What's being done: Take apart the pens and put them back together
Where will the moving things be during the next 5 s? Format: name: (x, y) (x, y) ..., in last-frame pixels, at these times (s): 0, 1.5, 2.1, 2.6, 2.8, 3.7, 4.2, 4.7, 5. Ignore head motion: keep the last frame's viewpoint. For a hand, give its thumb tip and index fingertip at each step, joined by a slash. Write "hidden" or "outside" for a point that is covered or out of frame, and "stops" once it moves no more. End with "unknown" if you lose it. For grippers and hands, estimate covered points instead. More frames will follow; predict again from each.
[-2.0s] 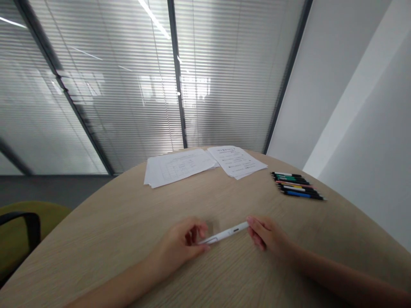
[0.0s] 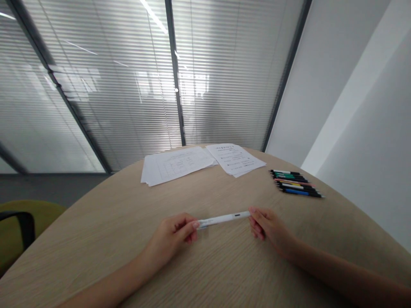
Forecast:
left hand: (198, 222)/(195, 237) (200, 227)/(200, 213) (201, 230)/(200, 220) (201, 230)/(201, 220) (201, 230)/(199, 224) (196, 218)/(192, 245) (200, 225)/(193, 243) (200, 221)/(194, 243) (198, 218)/(198, 227)
right hand: (249, 208)/(254, 228) (240, 221)/(239, 218) (241, 221)/(240, 220) (241, 220)/(240, 219) (241, 220)/(240, 218) (240, 223)/(240, 220) (240, 218)/(240, 218) (242, 217)/(241, 217) (245, 214)/(243, 213)

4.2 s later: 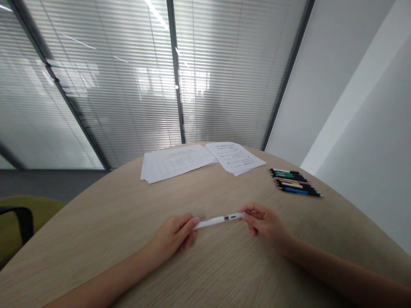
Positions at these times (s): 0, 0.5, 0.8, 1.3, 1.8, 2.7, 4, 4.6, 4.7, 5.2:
white pen upper barrel with clip: (207, 223) (206, 221) (206, 217) (201, 211) (196, 206) (180, 197) (193, 206) (199, 208) stops
white pen front grip section: (236, 216) (238, 214) (239, 211) (241, 207) (245, 203) (249, 196) (247, 198) (247, 198) (247, 198) (235, 219)
pen ink refill: hidden hidden (225, 215) (225, 208) (228, 205) (237, 196) (236, 199) (236, 201) (235, 200) (220, 224)
left hand: (199, 222)/(192, 239) (199, 218)/(193, 240) (198, 215)/(197, 224) (194, 208)/(192, 219) (188, 203)/(189, 209) (180, 198)/(179, 195) (189, 216)/(192, 208) (189, 214)/(199, 211) (189, 216)/(199, 210) (201, 234)/(206, 228)
right hand: (239, 216)/(240, 216) (241, 215)/(241, 214) (245, 211)/(242, 211) (248, 206)/(246, 206) (251, 201)/(249, 201) (255, 195)/(253, 195) (253, 196)/(251, 196) (253, 196)/(251, 196) (254, 196)/(252, 196) (242, 217)/(240, 217)

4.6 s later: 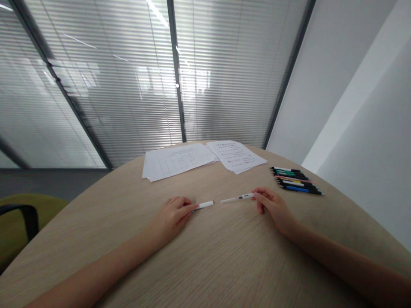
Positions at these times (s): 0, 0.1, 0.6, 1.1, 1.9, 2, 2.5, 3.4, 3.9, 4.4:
white pen front grip section: (248, 196) (248, 196) (236, 216) (240, 209) (248, 198) (248, 198) (252, 193) (250, 194) (231, 238) (228, 242)
pen ink refill: (236, 198) (236, 198) (221, 221) (217, 214) (196, 196) (196, 198) (214, 215) (214, 219) stops
left hand: (190, 212)/(200, 208) (190, 213)/(200, 208) (202, 231)/(208, 225) (198, 220)/(201, 223) (182, 200)/(184, 202) (183, 202)/(184, 204) (195, 218)/(198, 221) (195, 226)/(198, 217) (213, 253)/(216, 240) (213, 250)/(216, 252)
right hand: (254, 194)/(252, 194) (254, 194)/(252, 194) (242, 215)/(240, 215) (247, 206)/(245, 208) (254, 195)/(252, 196) (254, 196)/(251, 196) (259, 192)/(258, 192) (257, 192)/(255, 193) (238, 238)/(237, 233) (237, 244)/(235, 244)

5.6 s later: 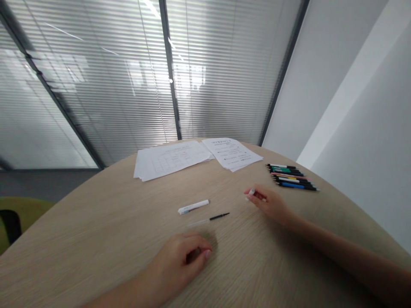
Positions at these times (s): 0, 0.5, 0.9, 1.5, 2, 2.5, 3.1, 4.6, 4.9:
white pen front grip section: (250, 194) (250, 196) (250, 212) (256, 226) (249, 198) (249, 212) (258, 224) (223, 254) (225, 273)
left hand: (206, 253)/(209, 263) (206, 253)/(208, 267) (207, 251)/(209, 265) (207, 251)/(208, 266) (207, 251)/(207, 267) (207, 253)/(209, 267) (207, 252)/(208, 267) (210, 256)/(214, 254) (220, 286)/(225, 279)
right hand: (248, 197)/(245, 198) (246, 200)/(246, 204) (248, 212)/(243, 210) (249, 222)/(242, 219) (247, 202)/(246, 204) (249, 208)/(247, 207) (257, 221)/(249, 216) (235, 263)/(231, 260) (229, 272)/(231, 272)

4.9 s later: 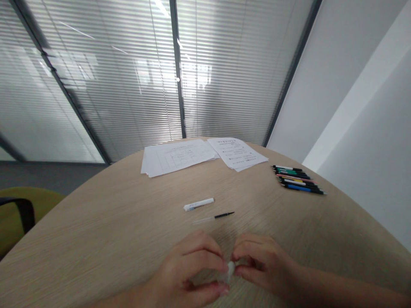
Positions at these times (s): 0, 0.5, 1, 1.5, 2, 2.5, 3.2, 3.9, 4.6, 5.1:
white pen front grip section: (231, 269) (211, 252) (201, 216) (195, 217) (211, 243) (215, 249) (214, 262) (214, 273) (215, 272) (218, 271)
pen ink refill: (214, 217) (214, 217) (214, 217) (213, 215) (252, 196) (242, 222) (229, 236) (226, 244) (226, 242) (229, 247)
left hand: (227, 281)/(232, 274) (216, 261)/(222, 262) (201, 224)/(200, 227) (201, 214)/(201, 225) (215, 248)/(213, 258) (221, 257)/(218, 269) (222, 257)/(225, 270) (225, 264)/(224, 281) (225, 270)/(225, 283) (225, 276)/(224, 281)
right hand: (234, 269)/(235, 269) (236, 265)/(233, 272) (238, 221)/(229, 218) (224, 211)/(224, 214) (246, 203)/(248, 200) (237, 232)/(238, 227) (231, 241)/(221, 220) (236, 231)/(221, 210) (239, 208)/(228, 191) (200, 207)/(189, 204)

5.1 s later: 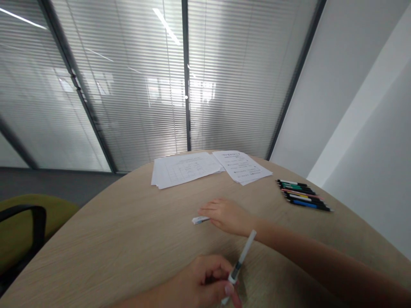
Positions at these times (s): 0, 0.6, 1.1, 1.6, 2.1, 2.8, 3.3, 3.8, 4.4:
white pen upper barrel with clip: (204, 218) (270, 202) (276, 213) (264, 240) (256, 241) (248, 255) (251, 266) stops
white pen front grip section: (231, 284) (229, 281) (231, 284) (225, 271) (211, 254) (215, 260) (221, 268) (225, 269) (225, 268)
pen ink refill: (240, 261) (239, 257) (242, 263) (235, 263) (231, 251) (231, 257) (233, 266) stops
left hand: (238, 289)/(237, 296) (240, 284)/(232, 291) (242, 291)/(234, 299) (231, 281)/(226, 280) (219, 253)/(221, 257) (220, 262)/(224, 262) (222, 264)/(227, 270) (224, 266)/(231, 274) (225, 268)/(230, 274)
right hand: (209, 219)/(198, 216) (267, 204)/(268, 179) (277, 221)/(280, 190) (260, 250)/(260, 205) (258, 244)/(253, 244) (252, 262)/(248, 262) (252, 271)/(244, 271) (249, 273)/(251, 281) (245, 272)/(250, 280)

